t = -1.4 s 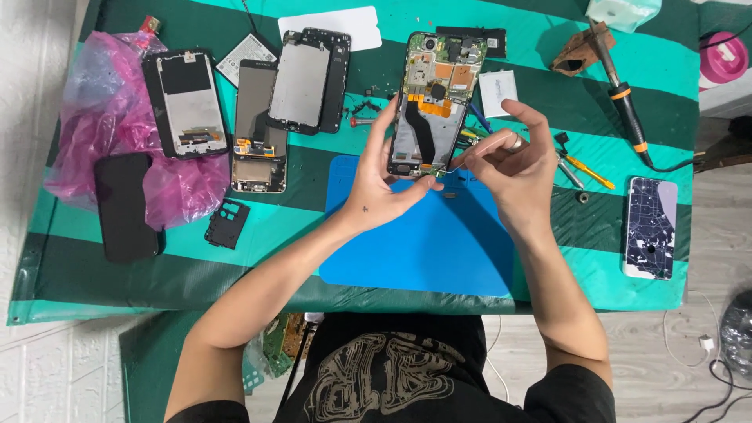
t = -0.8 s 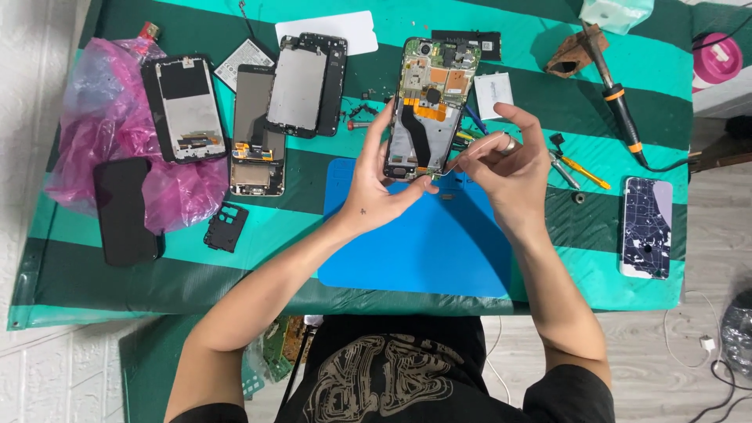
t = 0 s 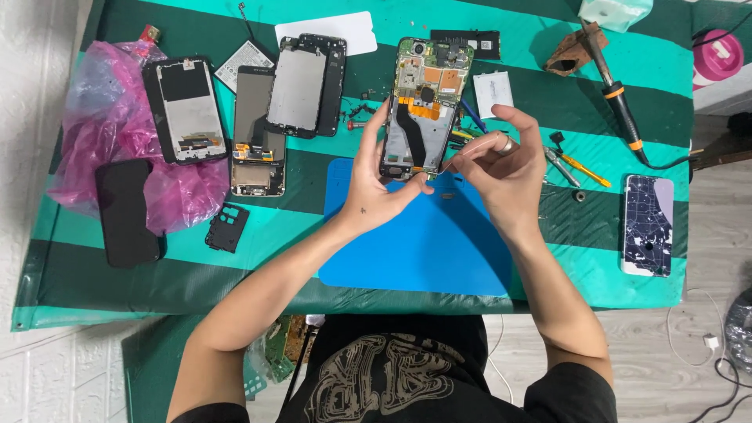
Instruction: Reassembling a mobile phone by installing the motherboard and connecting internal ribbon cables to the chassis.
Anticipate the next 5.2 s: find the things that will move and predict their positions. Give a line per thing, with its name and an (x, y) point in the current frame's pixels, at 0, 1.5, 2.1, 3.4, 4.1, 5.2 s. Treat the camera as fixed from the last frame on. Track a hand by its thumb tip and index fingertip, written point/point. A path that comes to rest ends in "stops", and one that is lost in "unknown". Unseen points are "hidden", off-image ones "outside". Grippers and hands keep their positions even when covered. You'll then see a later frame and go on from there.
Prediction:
left hand: (424, 178)/(389, 94) (423, 179)/(391, 95) (422, 177)/(385, 95) (421, 172)/(391, 91) (429, 176)/(394, 92) (430, 188)/(406, 101)
right hand: (453, 163)/(495, 106) (446, 159)/(460, 145) (433, 175)/(444, 162) (440, 166)/(446, 151) (437, 169)/(450, 140) (456, 153)/(498, 119)

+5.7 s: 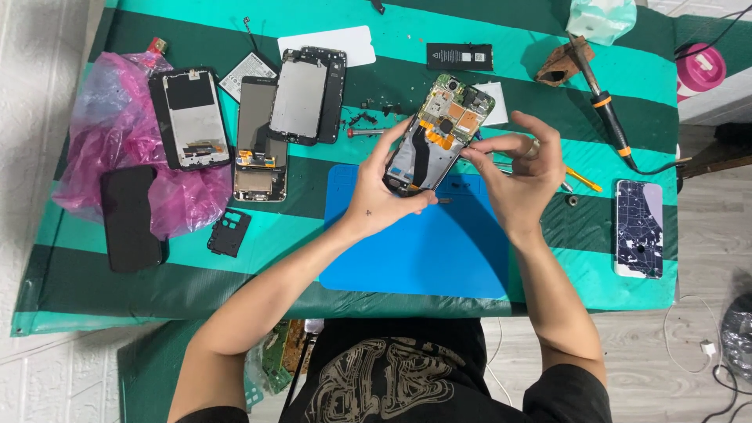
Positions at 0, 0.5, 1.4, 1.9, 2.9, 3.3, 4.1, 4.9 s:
open phone chassis with green motherboard: (437, 135) (436, 137) (442, 142) (440, 143) (403, 163) (407, 167) stops
left hand: (431, 188)/(413, 110) (432, 188)/(411, 114) (440, 190)/(417, 117) (436, 188)/(421, 134) (435, 180)/(378, 130) (426, 184)/(383, 139) (427, 185)/(406, 158) (424, 178)/(396, 137)
right hand: (460, 149)/(513, 113) (464, 148)/(511, 114) (466, 154)/(501, 116) (463, 162)/(498, 118) (421, 171)/(434, 165) (429, 165)/(437, 161) (437, 165)/(436, 166) (440, 165)/(444, 168)

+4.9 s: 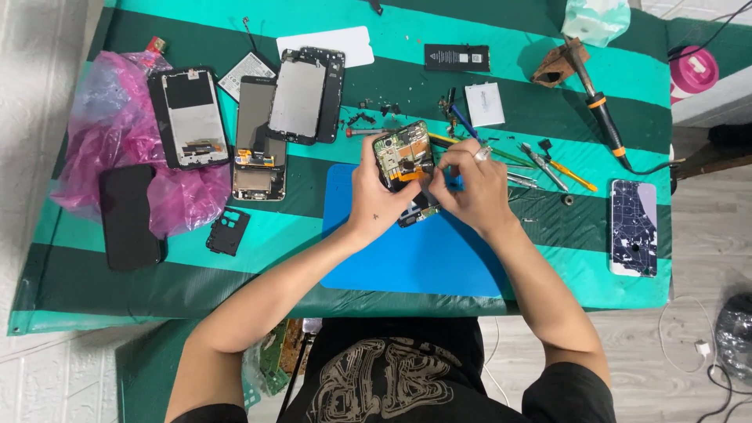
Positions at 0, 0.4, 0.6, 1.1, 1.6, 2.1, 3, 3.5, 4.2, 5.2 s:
open phone chassis with green motherboard: (408, 170) (406, 171) (406, 169) (399, 169) (396, 170) (390, 170) stops
left hand: (422, 177)/(395, 135) (418, 177)/(391, 132) (424, 173)/(392, 130) (427, 170)/(367, 103) (420, 170)/(381, 119) (390, 169)/(380, 129) (398, 168)/(388, 141) (397, 170)/(391, 148) stops
right hand: (439, 163)/(442, 166) (432, 163)/(440, 157) (440, 157)/(445, 135) (431, 162)/(436, 155) (426, 169)/(429, 159) (419, 176)/(430, 152) (418, 177)/(422, 165) (415, 180)/(420, 169) (413, 180)/(419, 171) (411, 182)/(417, 174)

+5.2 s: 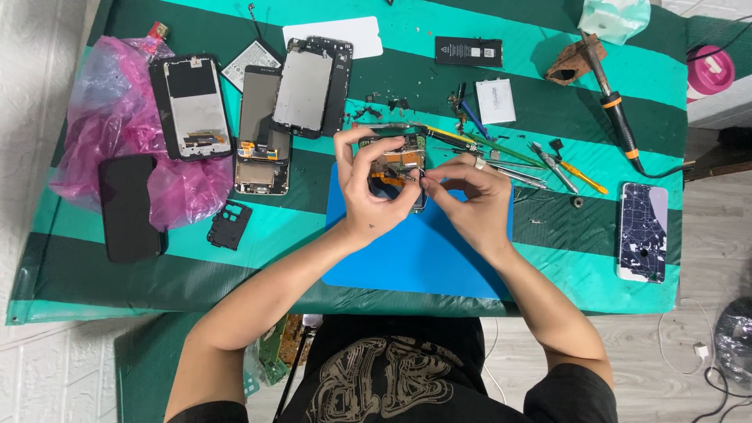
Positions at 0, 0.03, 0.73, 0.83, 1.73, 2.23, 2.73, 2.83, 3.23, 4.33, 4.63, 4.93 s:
left hand: (410, 170)/(403, 148) (410, 170)/(403, 148) (412, 177)/(383, 124) (410, 176)/(383, 125) (415, 175)/(389, 128) (411, 175)/(387, 123) (409, 170)/(381, 110) (408, 166)/(381, 109) (417, 169)/(398, 123) (420, 178)/(402, 137) (412, 173)/(400, 126) (417, 173)/(404, 131)
right hand: (419, 182)/(425, 174) (418, 182)/(424, 174) (419, 184)/(425, 176) (420, 185)/(425, 177) (419, 183)/(427, 174) (422, 184)/(426, 172) (424, 180)/(429, 166) (422, 180)/(430, 165) (429, 173)/(437, 162) (432, 173)/(451, 151) stops

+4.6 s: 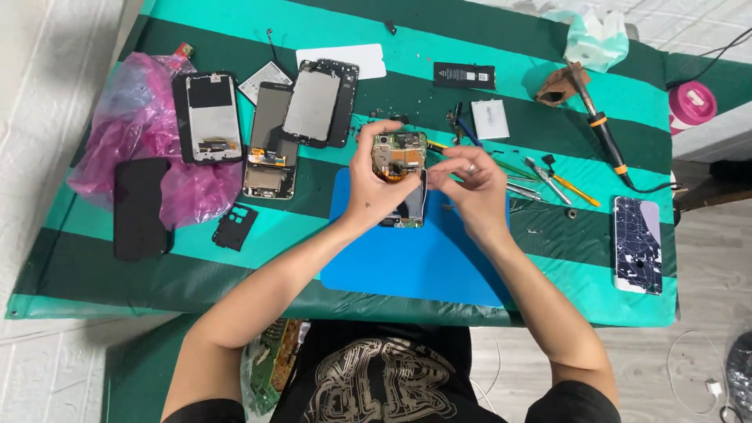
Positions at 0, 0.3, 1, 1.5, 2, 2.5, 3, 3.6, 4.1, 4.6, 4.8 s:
open phone chassis with green motherboard: (399, 179) (399, 178) (399, 179) (401, 179) (397, 177) (398, 177) (400, 181) (398, 183) (390, 174) (383, 171) (383, 171)
left hand: (410, 175)/(399, 129) (415, 176)/(402, 133) (414, 174)/(401, 138) (417, 176)/(404, 137) (408, 173)/(396, 133) (407, 172)/(398, 132) (406, 175)/(397, 136) (404, 173)/(396, 135) (399, 162)/(384, 127) (391, 155)/(372, 120) (392, 156)/(372, 122)
right hand: (430, 175)/(446, 151) (429, 178)/(445, 152) (419, 181)/(435, 164) (422, 177)/(431, 173) (423, 182)/(418, 186) (425, 180)/(435, 165) (425, 181)/(431, 170) (421, 190)/(416, 191) (424, 198)/(413, 200) stops

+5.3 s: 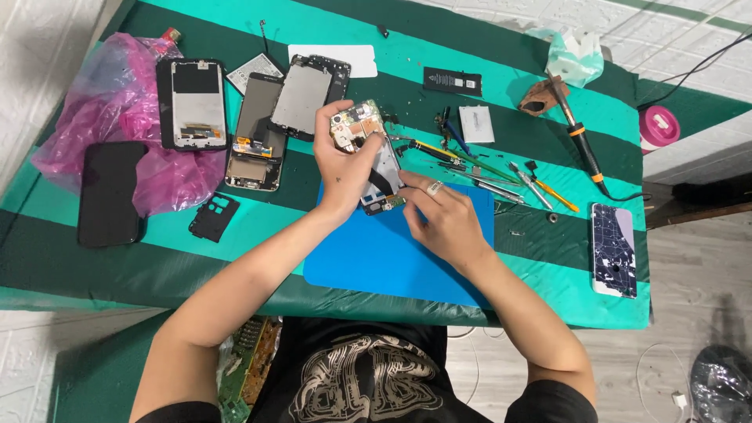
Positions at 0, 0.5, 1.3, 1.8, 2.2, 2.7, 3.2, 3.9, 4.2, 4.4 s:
open phone chassis with green motherboard: (368, 157) (360, 150) (362, 149) (375, 134) (421, 99) (412, 108) (410, 112) (414, 115) stops
left hand: (375, 137)/(355, 108) (364, 127)/(338, 100) (367, 129)/(344, 98) (390, 133)/(318, 75) (424, 163)/(413, 120) (418, 170)/(401, 115) (410, 173)/(400, 120) (413, 175)/(405, 123) (409, 175)/(399, 125) (410, 176)/(400, 129)
right hand: (413, 196)/(398, 198) (411, 194)/(396, 198) (404, 184)/(398, 178) (415, 173)/(409, 165) (438, 154)/(433, 146) (428, 167)/(423, 159) (429, 171)/(418, 162) (432, 182)/(415, 171) stops

